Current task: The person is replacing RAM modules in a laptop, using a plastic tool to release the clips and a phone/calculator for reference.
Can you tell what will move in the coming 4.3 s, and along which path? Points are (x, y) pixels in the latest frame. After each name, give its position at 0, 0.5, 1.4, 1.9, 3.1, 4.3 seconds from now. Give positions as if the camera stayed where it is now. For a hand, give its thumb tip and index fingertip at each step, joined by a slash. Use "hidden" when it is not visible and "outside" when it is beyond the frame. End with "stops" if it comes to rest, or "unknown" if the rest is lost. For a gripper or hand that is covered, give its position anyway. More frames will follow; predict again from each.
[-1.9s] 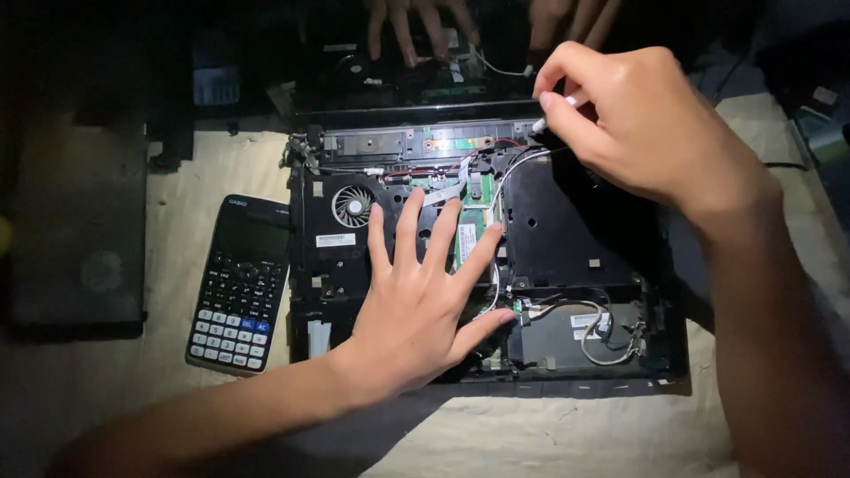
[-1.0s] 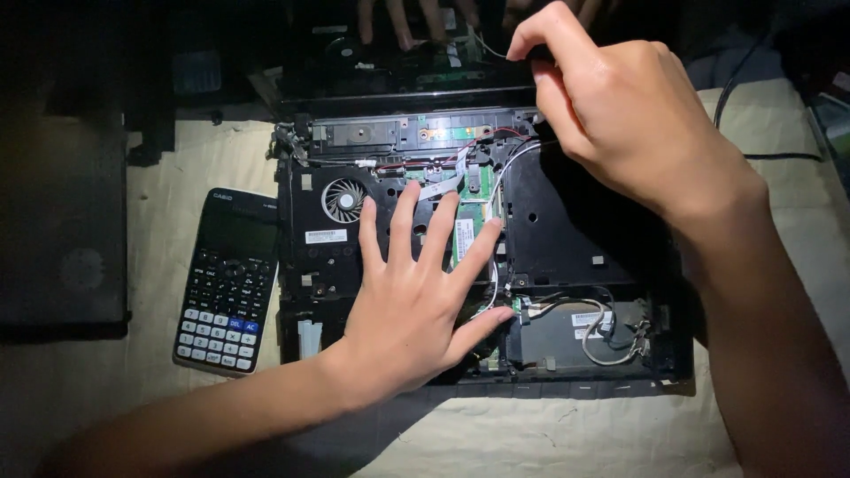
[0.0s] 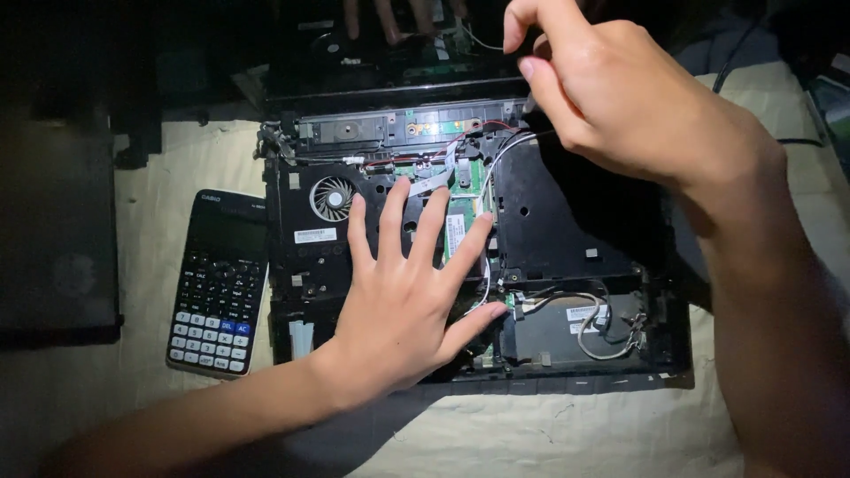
right hand: (532, 68)/(513, 41) (511, 72)/(540, 71) (505, 98)/(517, 77) (537, 120)/(501, 117) (542, 115)/(530, 110) (528, 91)/(525, 61)

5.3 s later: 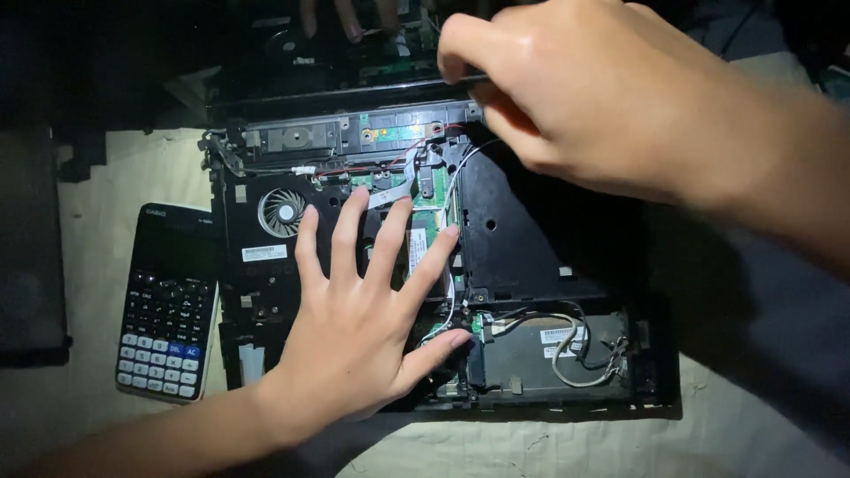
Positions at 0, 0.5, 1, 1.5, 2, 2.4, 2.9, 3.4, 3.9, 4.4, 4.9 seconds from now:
white screwdriver tool: hidden hidden hidden (560, 57) (666, 54) (659, 60) (649, 72) (649, 77) (639, 88) stops
right hand: (488, 87)/(487, 75) (492, 97)/(496, 76) (500, 100)/(477, 65) (542, 81)/(513, 47) (639, 66)/(613, 47) (634, 71)/(611, 59) (629, 82)/(611, 69) (633, 89)/(608, 74) (611, 99)/(606, 79) stops

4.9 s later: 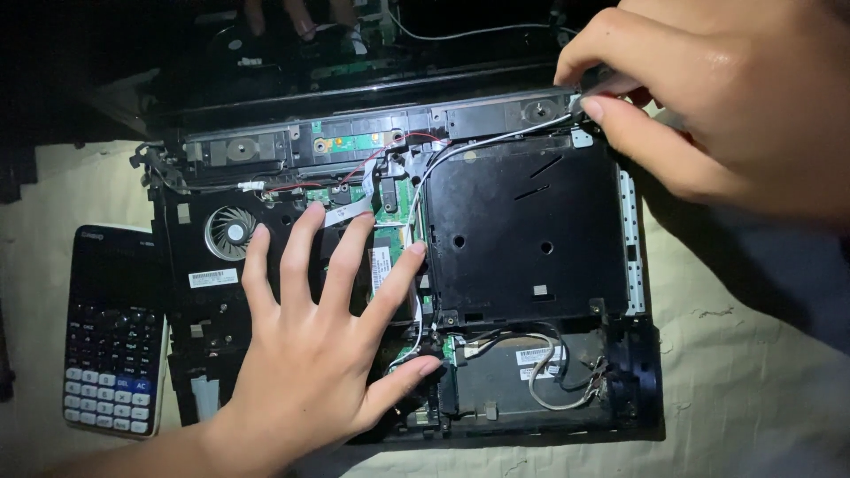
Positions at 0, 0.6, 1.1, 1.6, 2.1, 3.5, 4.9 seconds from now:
white screwdriver tool: (614, 86) (648, 72) (651, 107) (531, 316) (475, 371) (425, 365) (611, 85)
left hand: (443, 363)/(419, 247) (440, 361)/(416, 248) (437, 359)/(413, 248) (408, 343)/(380, 286) (371, 375)/(374, 355) (348, 335)/(388, 328) (389, 291)/(366, 168)
right hand: (588, 99)/(578, 76) (624, 56)/(613, 81) (623, 117)/(619, 95) (565, 359)/(537, 305) (513, 414)/(478, 357) (450, 423)/(440, 378) (608, 92)/(613, 75)

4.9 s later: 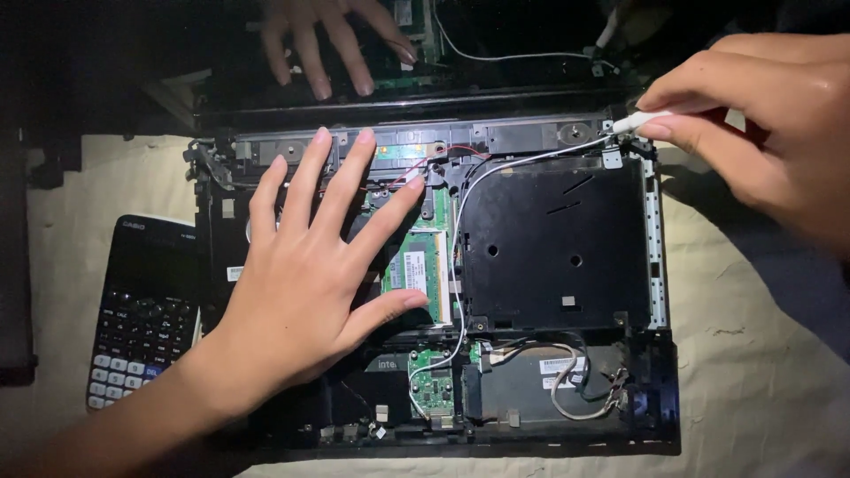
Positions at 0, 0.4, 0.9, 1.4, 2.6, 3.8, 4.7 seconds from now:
white screwdriver tool: (648, 119) (648, 118) (662, 107) (618, 124) (655, 104) (637, 118) (631, 116)
left hand: (430, 298)/(418, 181) (394, 278)/(359, 137) (296, 227)/(309, 163) (344, 228)/(347, 175) (351, 225)/(351, 173) (359, 224)/(361, 180) (350, 226)/(357, 176)
right hand: (646, 126)/(649, 110) (641, 120)/(643, 110) (622, 113)/(667, 120) (609, 102)/(617, 83) (630, 101)/(654, 99) (587, 135)/(621, 96) (614, 131)/(620, 117)

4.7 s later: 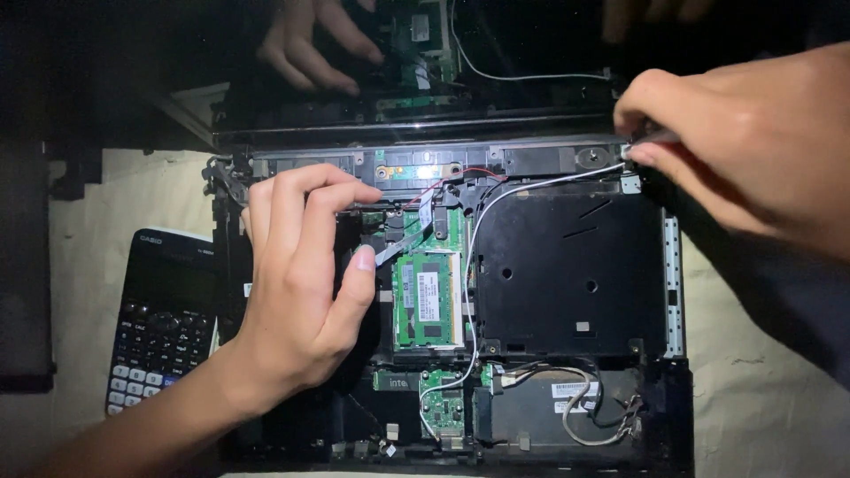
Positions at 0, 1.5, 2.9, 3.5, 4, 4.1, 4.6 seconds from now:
white screwdriver tool: (651, 139) (637, 147) (661, 130) (680, 128) (725, 334) (697, 306) (569, 278)
left hand: (365, 253)/(372, 199) (368, 252)/(373, 198) (362, 251)/(372, 201) (361, 254)/(369, 204) (386, 246)/(380, 229) (389, 246)/(383, 229) (393, 246)/(384, 221)
right hand: (633, 153)/(640, 139) (698, 127)/(677, 135) (631, 140)/(653, 155) (639, 126)/(659, 133) (737, 319)/(739, 283) (687, 330)/(678, 292) (535, 279)/(526, 269)

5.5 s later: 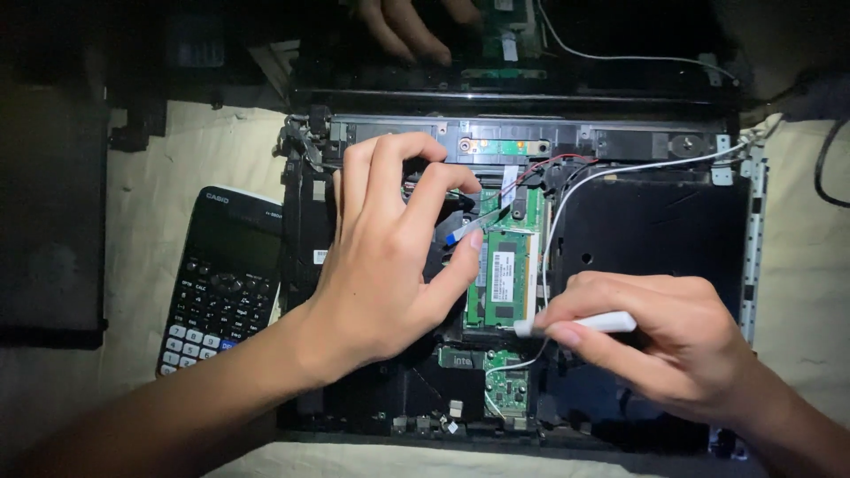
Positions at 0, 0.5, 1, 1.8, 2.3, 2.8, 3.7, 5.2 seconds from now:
white screwdriver tool: (582, 324) (599, 306) (590, 301) (588, 298) (590, 279) (566, 316) (564, 250) (575, 249)
green RAM module with white label: (499, 279) (499, 279) (503, 282) (481, 287) hidden hidden hidden (350, 207)
left hand: (474, 233)/(469, 192) (494, 329)/(517, 236) (498, 330)/(516, 246) (470, 305)/(484, 225) (426, 280)/(450, 234) (450, 246)/(451, 239) (451, 239)/(447, 236) (484, 314)/(451, 245)
right hand: (564, 335)/(545, 326) (575, 310)/(560, 309) (571, 308)/(556, 303) (566, 299)/(560, 299) (571, 286)/(557, 282) (545, 327)/(528, 313) (555, 262)/(532, 239) (563, 254)/(542, 235)

